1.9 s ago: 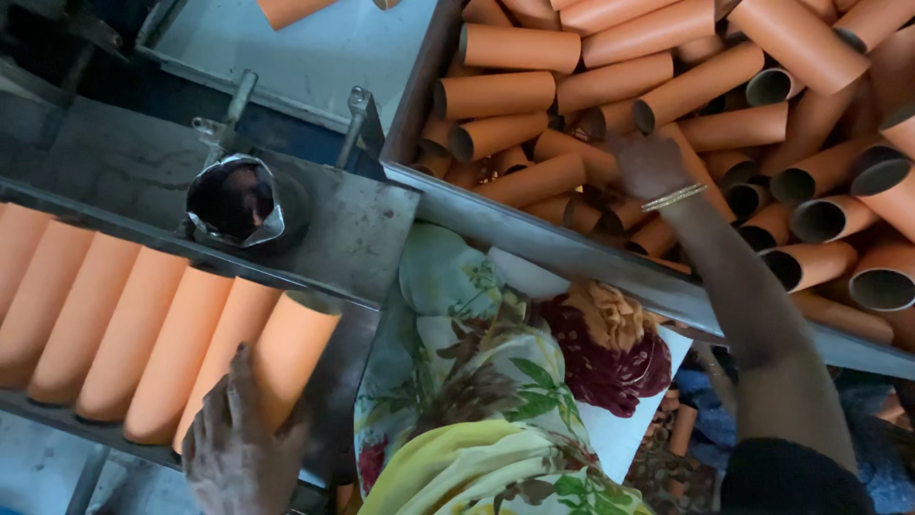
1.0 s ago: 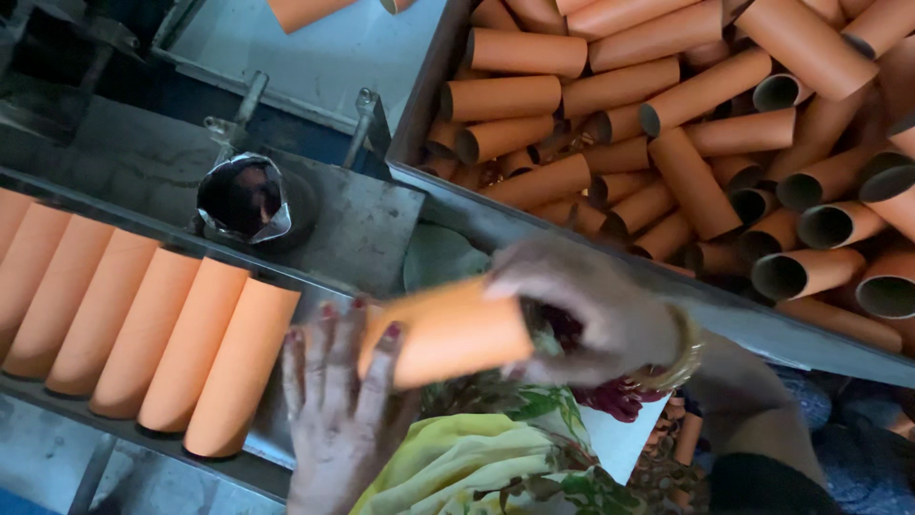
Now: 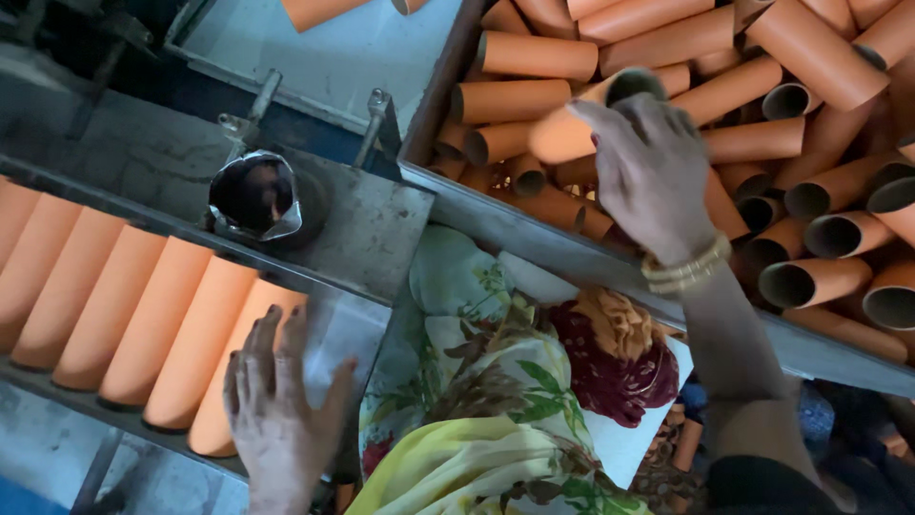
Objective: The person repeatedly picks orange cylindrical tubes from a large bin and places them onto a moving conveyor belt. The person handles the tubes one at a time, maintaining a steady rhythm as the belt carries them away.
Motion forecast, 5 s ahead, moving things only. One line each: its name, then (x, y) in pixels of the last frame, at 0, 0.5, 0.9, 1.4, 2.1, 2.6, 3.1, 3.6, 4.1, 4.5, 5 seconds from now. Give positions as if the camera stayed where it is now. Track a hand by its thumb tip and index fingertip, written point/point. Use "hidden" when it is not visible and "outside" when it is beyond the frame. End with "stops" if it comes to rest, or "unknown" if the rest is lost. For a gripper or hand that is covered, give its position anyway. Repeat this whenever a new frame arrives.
orange cardboard tube: (246, 365) outside stops
orange cardboard tube: (589, 119) (383, 323) (279, 365) (244, 353) (247, 350) outside stops
orange cardboard tube: (538, 57) (538, 57) (538, 57) (538, 57) (538, 57) (538, 57) (537, 66) (519, 74) (549, 33) (229, 305) (180, 347)
orange cardboard tube: (510, 102) (510, 102) (510, 102) (510, 102) (510, 102) (510, 102) (515, 109) (503, 125) (507, 121) (275, 370) (236, 348)
left hand: (351, 358)/(293, 309) (380, 377)/(337, 312) (299, 394)/(241, 365) (302, 398)/(244, 375) (299, 397)/(239, 377) (304, 401)/(246, 380) (301, 404)/(246, 381) (297, 396)/(239, 375) (292, 391)/(237, 369) (290, 398)/(205, 364) (270, 375)/(192, 327)
right hand: (610, 135)/(588, 106) (471, 247)/(461, 183) (568, 105)/(605, 49) (550, 90)/(596, 33) (541, 102)/(564, 68) (549, 93)/(576, 54) (558, 99)/(581, 70) (552, 104)/(554, 93) (610, 72)/(632, 71) (318, 278)/(306, 257) (330, 206)/(315, 171)

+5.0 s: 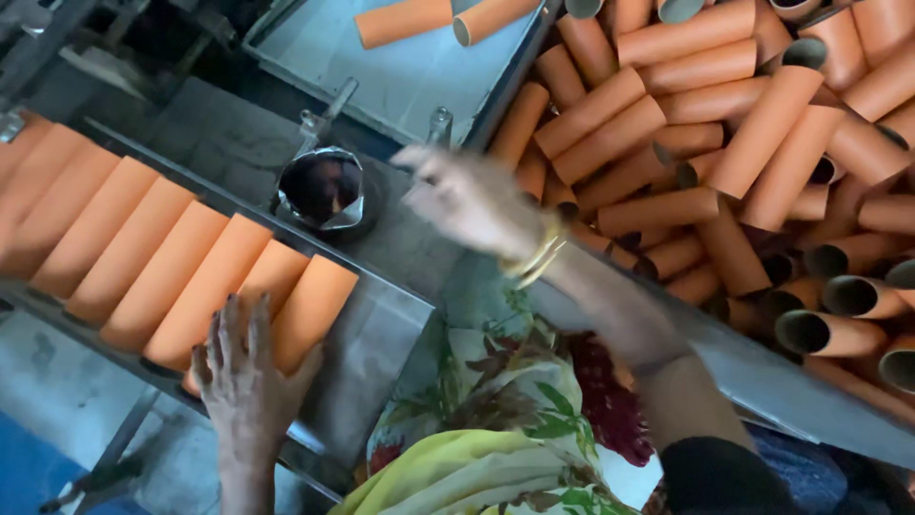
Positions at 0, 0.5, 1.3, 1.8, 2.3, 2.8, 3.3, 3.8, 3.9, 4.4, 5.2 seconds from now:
orange cardboard tube: (254, 308) (250, 302) (165, 262) stops
orange cardboard tube: (306, 315) (300, 314) (204, 275) stops
orange cardboard tube: (589, 113) (596, 113) (539, 159) (273, 303) (254, 295) (263, 294) (150, 263) stops
orange cardboard tube: (609, 140) (609, 149) (540, 226) (311, 328) (303, 313) (314, 312) (281, 311) (225, 298) stops
orange cardboard tube: hidden hidden hidden hidden (586, 224) (579, 214) (577, 128) (366, 299) (326, 300) (321, 299) (234, 318)
orange cardboard tube: hidden hidden hidden hidden hidden (552, 72) (552, 72) (552, 72) (552, 72) (552, 72) (645, 116)
orange cardboard tube: hidden hidden hidden hidden hidden (579, 73) (579, 73) (579, 73) (579, 73) (579, 73) (613, 178)
left hand: (320, 350)/(260, 294) (317, 344)/(258, 301) (287, 335)/(220, 299) (347, 362)/(280, 287) (320, 349)/(262, 306) (318, 353)/(267, 312) (351, 351)/(305, 301) (392, 337)/(323, 269) (342, 341)/(284, 278) (342, 334)/(284, 286) (309, 337)/(244, 301)
right hand: (408, 196)/(402, 162) (632, 96)/(665, 59) (641, 182)/(641, 161) (323, 291)/(311, 230) (548, 96)/(550, 73) (551, 188)/(553, 143) (578, 180)/(591, 133) (495, 204)/(477, 181) (541, 133)/(538, 109) (595, 85)/(597, 32) (715, 158)/(726, 145)

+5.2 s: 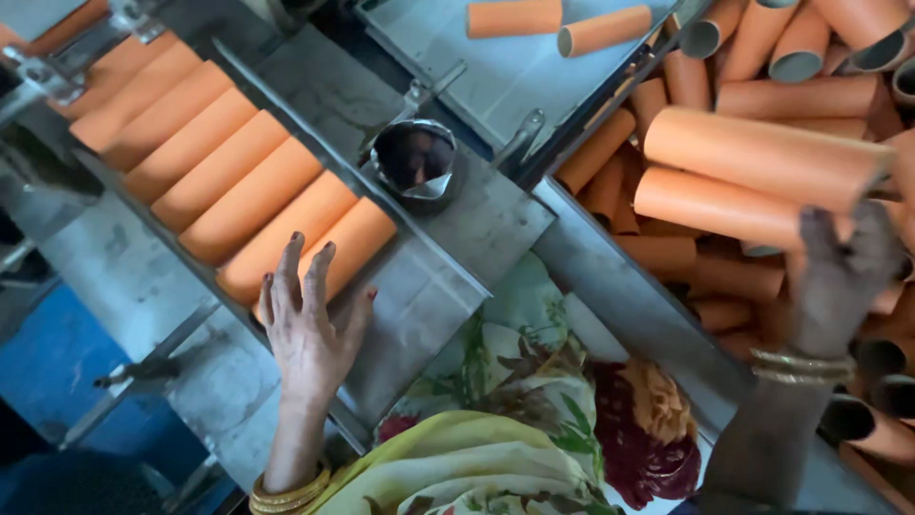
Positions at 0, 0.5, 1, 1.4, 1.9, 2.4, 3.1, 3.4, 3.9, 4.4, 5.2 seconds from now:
orange cardboard tube: (336, 255) (371, 229) stops
orange cardboard tube: (765, 157) (396, 273) (363, 273) (361, 272) (375, 212) stops
orange cardboard tube: (722, 209) (425, 323) (394, 309) (388, 301) (300, 197) stops
orange cardboard tube: (770, 182) (770, 182) (770, 182) (760, 191) (670, 215) (427, 306) (405, 282) (325, 216) stops
orange cardboard tube: (825, 230) (825, 230) (825, 230) (825, 230) (825, 230) (825, 230) (823, 211) (553, 290) (379, 300) (378, 285) (335, 272)
orange cardboard tube: hidden hidden hidden hidden hidden hidden (739, 209) (739, 209) (708, 214) (723, 206) (423, 292)
left hand: (370, 294)/(324, 245) (416, 357)/(365, 278) (392, 339)/(351, 277) (386, 331)/(349, 277) (456, 347)/(437, 292) (404, 341)/(384, 276) (426, 328)/(404, 270) (505, 359)/(507, 302) (384, 336)/(351, 277) (423, 334)/(393, 278) (403, 342)/(364, 282)
right hand: (807, 216)/(823, 206) (454, 281)/(450, 275) (539, 234)/(530, 197) (762, 239)/(772, 203) (737, 267)/(730, 235) (739, 232)/(755, 203) (832, 244)/(898, 225) (622, 355)/(645, 281) (688, 245)/(711, 213) (732, 216)/(730, 185) (626, 162)/(636, 129)

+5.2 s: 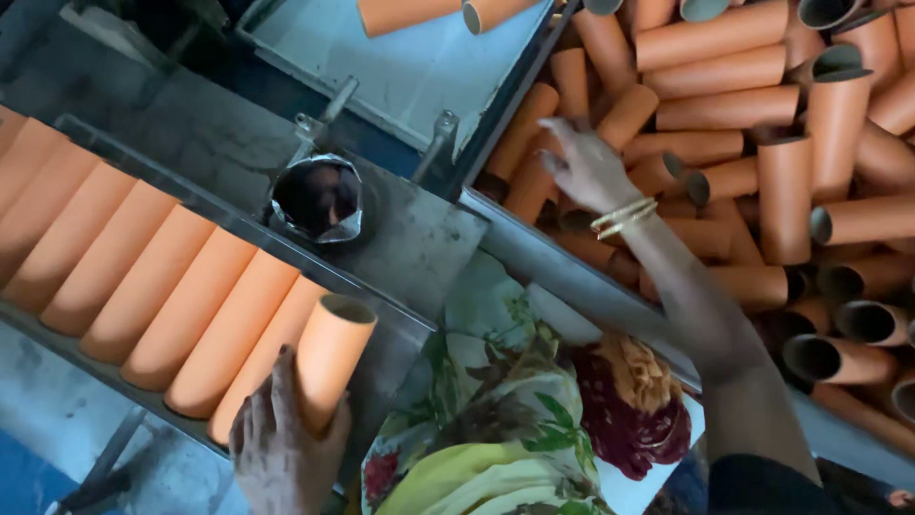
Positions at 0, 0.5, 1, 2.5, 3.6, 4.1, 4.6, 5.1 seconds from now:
orange cardboard tube: (329, 358) (300, 334) (295, 326) (113, 352) stops
orange cardboard tube: (519, 134) (519, 134) (529, 149) (271, 393) (168, 395) stops
orange cardboard tube: (533, 179) (533, 179) (545, 186) (321, 400) (293, 367) (220, 416) stops
orange cardboard tube: hidden hidden hidden hidden (737, 212) (556, 434) (333, 404) (307, 392)
left hand: (342, 393)/(282, 345) (332, 403)/(274, 371) (328, 398)/(277, 364) (339, 416)/(272, 353) (310, 400)/(261, 360) (445, 439)/(391, 370) (323, 404)/(272, 350) (309, 392)/(265, 350)
right hand: (540, 153)/(543, 117) (569, 127)/(570, 88) (559, 145)/(569, 117) (343, 360)/(316, 285) (703, 201)/(720, 186) (564, 422)/(571, 385) (624, 199)/(635, 174) (600, 188)/(594, 181)

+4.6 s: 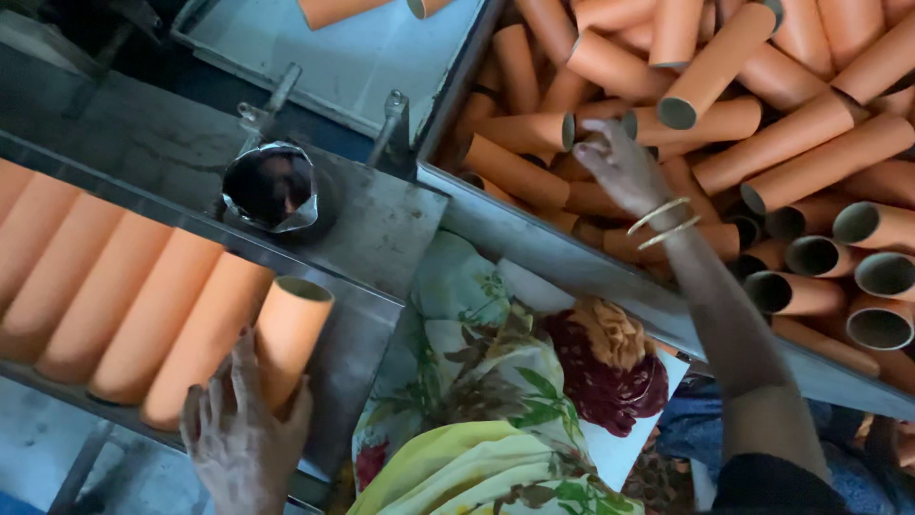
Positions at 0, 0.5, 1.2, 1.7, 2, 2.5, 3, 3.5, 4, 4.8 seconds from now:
orange cardboard tube: (286, 343) (260, 341) (220, 353) (79, 292) stops
orange cardboard tube: hidden hidden (593, 120) (604, 98) (306, 280) (254, 323) (243, 316) (140, 316) stops
orange cardboard tube: (523, 133) (519, 141) (526, 111) (526, 177) (334, 367) (310, 342) (301, 340) (261, 329) (209, 349) (131, 318)
orange cardboard tube: (718, 66) (718, 66) (718, 66) (718, 66) (718, 66) (718, 66) (710, 56) (788, 33) (415, 187) (231, 306)
orange cardboard tube: (693, 124) (693, 124) (693, 124) (693, 124) (693, 124) (693, 124) (698, 121) (720, 86) (439, 263) (289, 344)
left hand: (301, 379)/(241, 328) (287, 369)/(236, 331) (277, 365)/(224, 334) (278, 374)/(225, 345) (342, 426)/(248, 375) (331, 378)/(258, 322) (319, 374)/(256, 330) (309, 374)/(245, 339) (266, 374)/(209, 355) (312, 376)/(239, 330)
right hand: (580, 151)/(588, 127) (561, 149)/(555, 144) (599, 106)/(598, 100) (637, 129)/(629, 136) (416, 266)/(413, 263) (413, 220)/(394, 218) (621, 129)/(649, 88) (788, 52)/(779, 30) (560, 180)/(531, 181) (353, 209)/(344, 188)

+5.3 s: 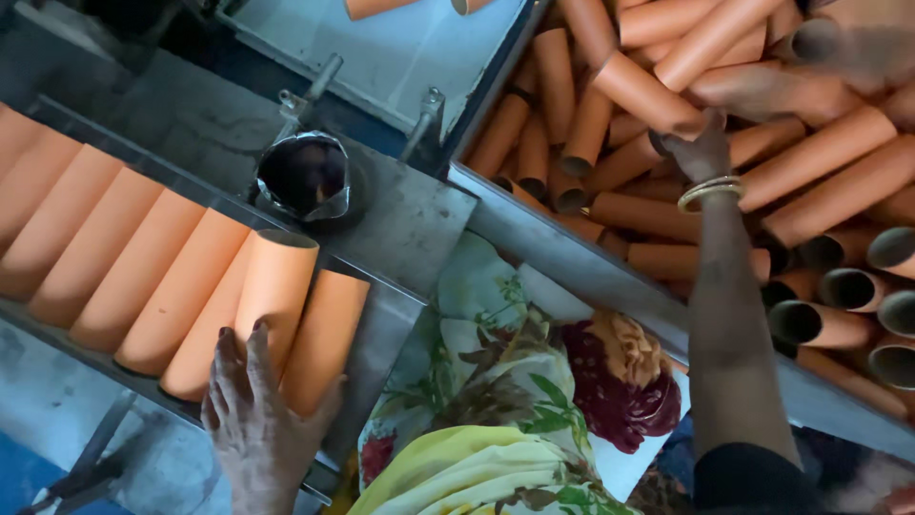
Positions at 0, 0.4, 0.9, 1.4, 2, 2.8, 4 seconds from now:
orange cardboard tube: (274, 293) (266, 299) (225, 318) (215, 326) (139, 306) stops
orange cardboard tube: (323, 340) (313, 338) (282, 340) (273, 344) (220, 338) (127, 352) (127, 352)
orange cardboard tube: hidden hidden (695, 83) (695, 83) (694, 86) (480, 206) (226, 318)
orange cardboard tube: hidden hidden (645, 92) (645, 92) (646, 134) (494, 263) (286, 336)
left hand: (339, 379)/(255, 320) (310, 376)/(244, 326) (305, 373)/(242, 330) (301, 375)/(244, 338) (299, 374)/(245, 337) (293, 378)/(229, 348) (293, 368)/(229, 328)
right hand: (665, 129)/(712, 84) (585, 128)/(587, 100) (606, 134)/(619, 104) (677, 113)/(702, 62) (653, 86)/(649, 78) (584, 211)/(587, 182) (620, 126)/(627, 73)

